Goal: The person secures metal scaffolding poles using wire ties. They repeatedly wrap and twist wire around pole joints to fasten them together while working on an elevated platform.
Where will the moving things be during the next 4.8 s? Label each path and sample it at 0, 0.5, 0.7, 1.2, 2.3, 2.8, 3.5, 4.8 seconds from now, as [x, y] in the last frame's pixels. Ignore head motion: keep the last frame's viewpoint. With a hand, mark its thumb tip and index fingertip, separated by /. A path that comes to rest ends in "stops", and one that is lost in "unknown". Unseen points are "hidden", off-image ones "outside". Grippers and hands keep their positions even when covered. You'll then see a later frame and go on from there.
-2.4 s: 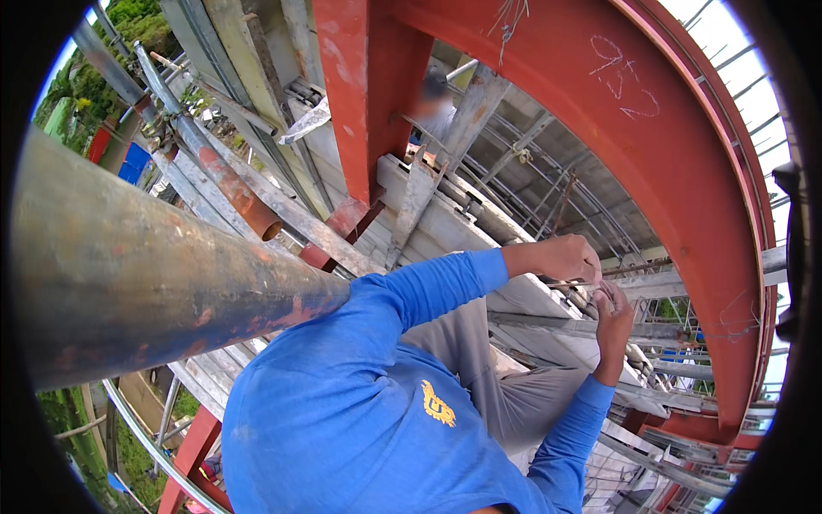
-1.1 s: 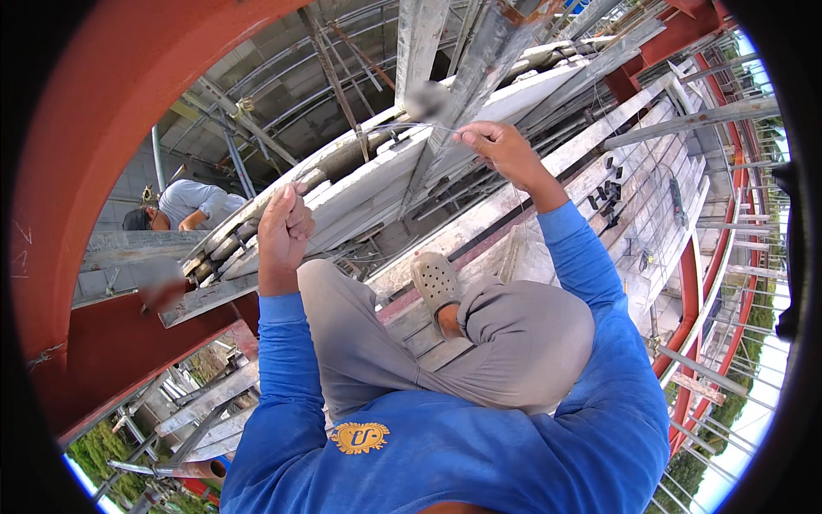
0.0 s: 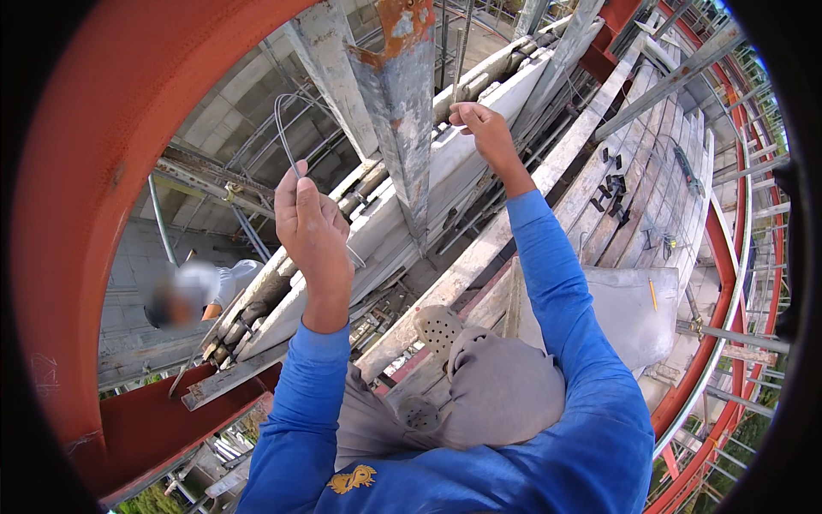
thin steel tie wire: [284, 116] [315, 64] [308, 69] [282, 49] [378, 133] [360, 164] [385, 196] [412, 207]
left hand: [302, 182]/[304, 165] [294, 81]/[301, 83] [290, 79]/[300, 82] [254, 88]/[263, 79] [382, 174]/[383, 175] [376, 188]/[370, 184] [412, 213]/[392, 202] [420, 206]/[424, 211]
right hand: [463, 105]/[451, 108] [383, 46]/[377, 51] [365, 50]/[360, 55] [357, 28]/[355, 26] [459, 152]/[463, 156] [443, 180]/[437, 173] [440, 196]/[438, 176] [436, 219]/[437, 219]

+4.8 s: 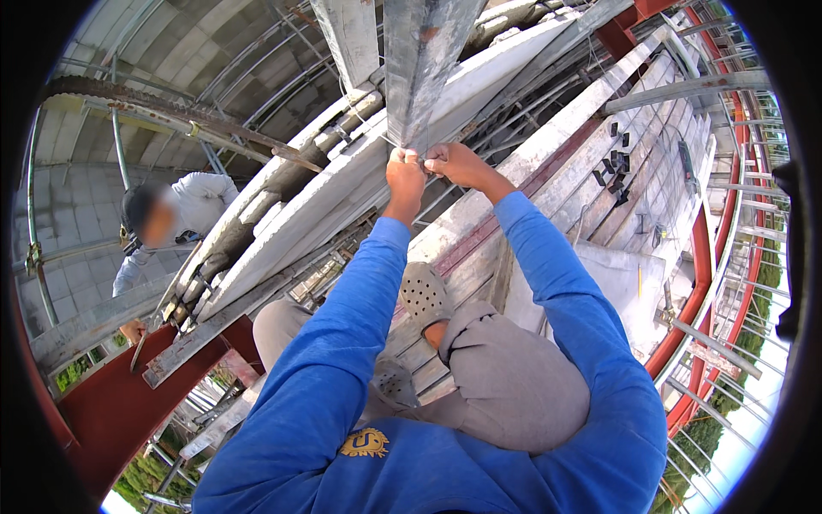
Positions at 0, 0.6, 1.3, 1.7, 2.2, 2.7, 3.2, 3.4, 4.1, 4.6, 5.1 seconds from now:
thin steel tie wire: [402, 148] [404, 149] [404, 147] [399, 148] [419, 152] [409, 147] [405, 149] [405, 150] [418, 153] [410, 151] [410, 153]
left hand: [411, 148]/[415, 154] [415, 160]/[413, 160] [426, 159]/[427, 154] [427, 156]/[427, 161] [388, 147]/[381, 148] [384, 98]/[394, 90] [387, 103]/[400, 77] [382, 104]/[399, 75] [390, 98]/[407, 70] unknown
right hand: [429, 165]/[429, 165] [431, 156]/[427, 154] [426, 162]/[422, 158] [425, 170]/[424, 151] [426, 156]/[430, 143] [425, 158]/[431, 147] [419, 159]/[423, 151] [421, 158]/[424, 153] [428, 174]/[431, 160] [408, 174]/[429, 142] [408, 175]/[430, 145]

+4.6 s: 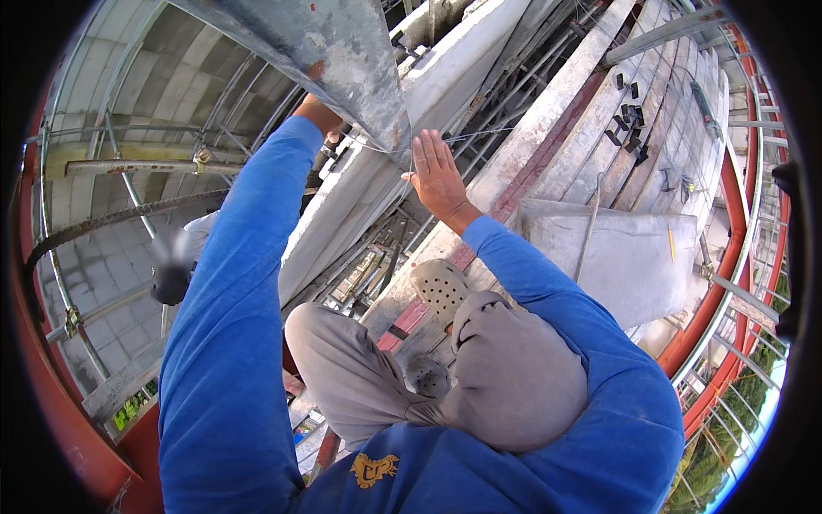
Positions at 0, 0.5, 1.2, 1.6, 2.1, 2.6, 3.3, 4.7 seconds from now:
thin steel tie wire: [401, 152] [399, 154] [406, 154] [407, 159] [407, 156] [408, 155] [412, 156] [417, 157]
hooked steel rod for twisting wire: [588, 231] [588, 231] [588, 231] [588, 231] [588, 231] [588, 231] [588, 231] [594, 250]
right hand: [405, 175]/[417, 139] [404, 176]/[420, 141] [428, 139]/[410, 157] [420, 176]/[424, 149] [428, 140]/[414, 155] [422, 173]/[419, 148] [425, 156]/[426, 158] [574, 245]/[593, 247]

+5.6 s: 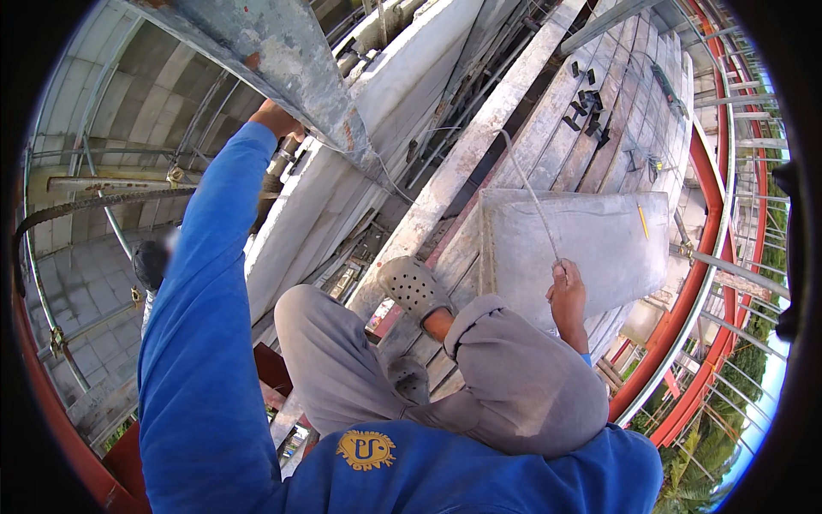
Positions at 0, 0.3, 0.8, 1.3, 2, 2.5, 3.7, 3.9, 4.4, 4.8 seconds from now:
hooked steel rod for twisting wire: [539, 212] [447, 192] [460, 149] [447, 133] [405, 212] [411, 217] [446, 165] [446, 149] [450, 147] [429, 193]
left hand: [307, 125]/[324, 84] [309, 125]/[326, 84] [307, 128]/[322, 88] [313, 123]/[328, 85] [309, 125]/[324, 89] [303, 126]/[317, 91] [304, 129]/[318, 97] [304, 130]/[319, 98] stops
right hand: [559, 266]/[554, 269] [505, 236]/[505, 225] [514, 175]/[515, 150] [515, 139]/[507, 138] [443, 282]/[439, 285] [431, 276]/[444, 284] [514, 187]/[530, 180] [519, 167]/[542, 170] [511, 159]/[529, 177] [482, 231]/[493, 249]

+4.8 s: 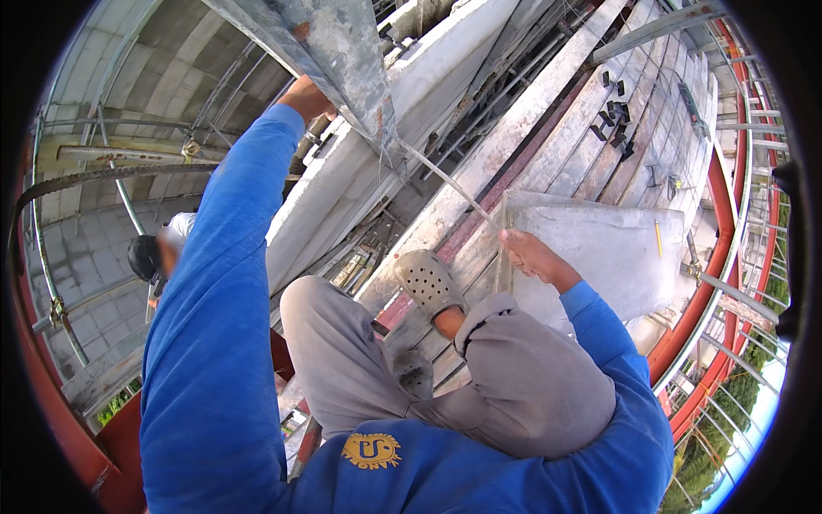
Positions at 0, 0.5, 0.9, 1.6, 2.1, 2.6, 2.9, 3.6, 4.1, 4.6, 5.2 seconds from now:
hooked steel rod for twisting wire: [457, 189] [440, 211] [439, 213] [462, 188] [477, 163] [498, 129] [482, 129] [483, 155] [494, 153] [469, 177] [474, 169]
right hand: [503, 231]/[512, 250] [468, 265]/[480, 272] [467, 264]/[478, 282] [508, 243]/[525, 240] [540, 191]/[545, 166] [553, 131]/[558, 149] [548, 142]/[558, 154] [537, 189]/[538, 199] [526, 235]/[523, 241] [501, 254]/[504, 248] [494, 254]/[500, 250]

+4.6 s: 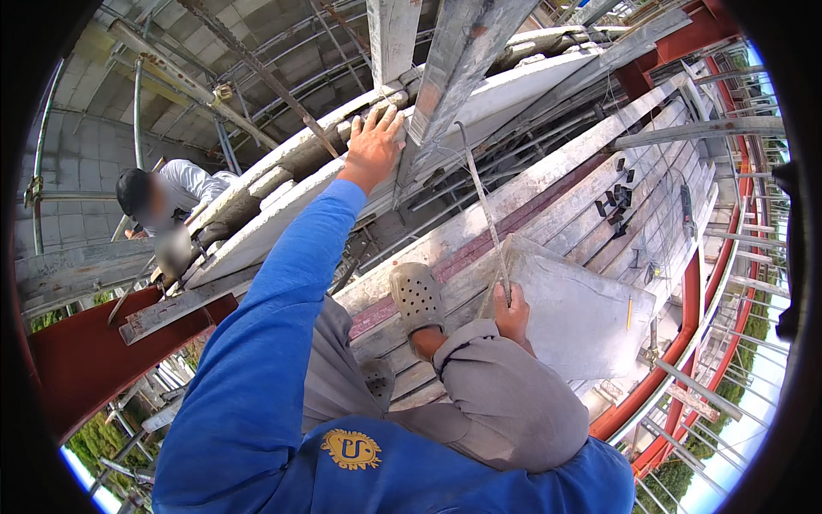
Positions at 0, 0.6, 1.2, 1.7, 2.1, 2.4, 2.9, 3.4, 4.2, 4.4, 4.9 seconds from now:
hooked steel rod for twisting wire: [488, 212] [492, 207] [463, 218] [504, 210] [508, 149] [503, 139] [536, 133] [571, 252] [554, 285] [588, 254] [590, 257]
right hand: [497, 287]/[499, 284] [487, 287]/[492, 286] [479, 285]/[483, 288] [495, 284]/[495, 286] [520, 177]/[519, 186] [511, 160]/[513, 168] [538, 173]/[534, 174] [558, 307]/[565, 310] [557, 321]/[563, 317] [595, 288]/[607, 283] [602, 282]/[612, 282]

